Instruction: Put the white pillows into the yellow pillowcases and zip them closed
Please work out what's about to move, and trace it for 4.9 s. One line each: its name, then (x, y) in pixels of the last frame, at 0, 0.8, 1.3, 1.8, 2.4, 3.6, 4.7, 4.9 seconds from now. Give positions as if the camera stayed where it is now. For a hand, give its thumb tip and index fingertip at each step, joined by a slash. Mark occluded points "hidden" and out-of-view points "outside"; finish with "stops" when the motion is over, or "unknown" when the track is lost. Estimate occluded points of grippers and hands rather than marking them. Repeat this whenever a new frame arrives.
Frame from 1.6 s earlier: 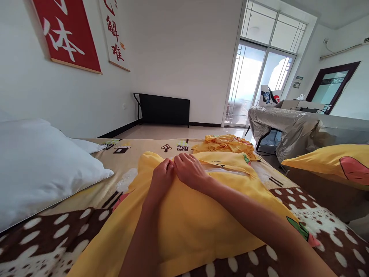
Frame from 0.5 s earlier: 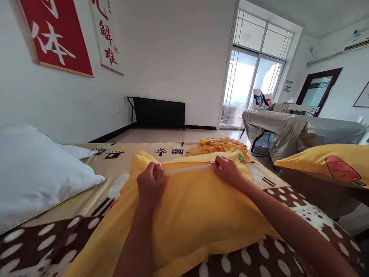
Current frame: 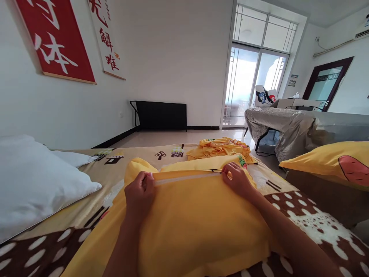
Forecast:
pillow in yellow rabbit pillowcase: (190, 217) (203, 207) (204, 210) (204, 212) (204, 213) (200, 214) stops
left hand: (151, 176)/(150, 184) (156, 176)/(154, 181) (156, 176)/(155, 180) (158, 176)/(157, 182) (157, 176)/(156, 179) (159, 180)/(155, 181) (150, 186)/(144, 192) (150, 186)/(144, 191)
right hand: (226, 172)/(226, 176) (243, 176)/(246, 179) (248, 177)/(250, 179) (251, 177)/(254, 179) (247, 172)/(250, 176) (245, 177)/(246, 179) (244, 179)/(242, 180) (242, 181)/(241, 181)

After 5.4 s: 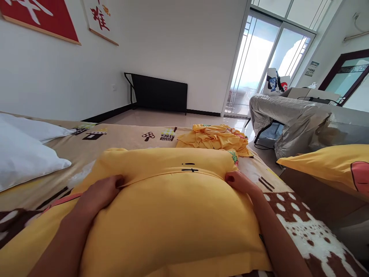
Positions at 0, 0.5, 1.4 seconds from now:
left hand: (121, 188)/(118, 191) (119, 170)/(129, 167) (129, 168)/(121, 163)

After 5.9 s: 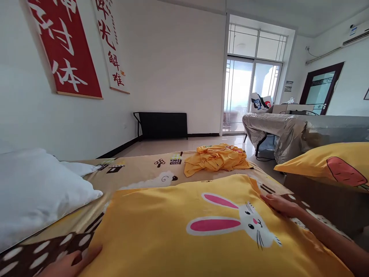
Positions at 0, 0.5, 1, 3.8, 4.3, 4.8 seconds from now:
pillow in yellow rabbit pillowcase: (190, 229) (186, 230) (190, 227) (195, 220) (193, 224) (195, 190)

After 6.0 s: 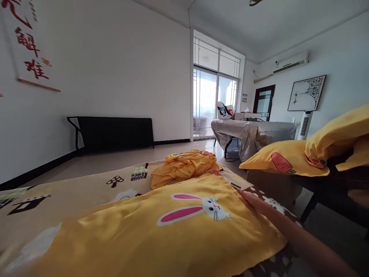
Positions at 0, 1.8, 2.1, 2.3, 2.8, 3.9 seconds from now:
empty yellow pillowcase: hidden hidden hidden hidden (183, 167) (179, 161)

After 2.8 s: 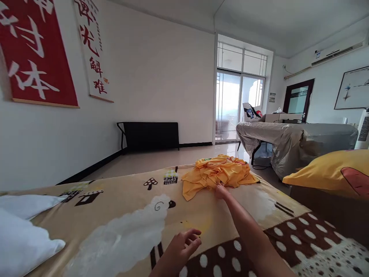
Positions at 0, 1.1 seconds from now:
right hand: (209, 187)/(210, 183) (234, 147)/(232, 147)

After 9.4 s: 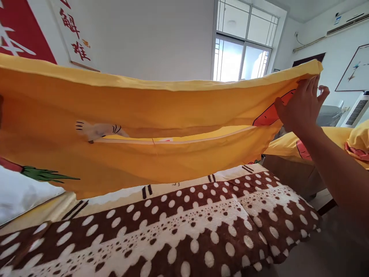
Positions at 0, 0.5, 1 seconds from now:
empty yellow pillowcase: (156, 131) (146, 152) (155, 193)
right hand: (278, 101)/(298, 78) (290, 96)/(317, 63) (242, 140)/(247, 125)

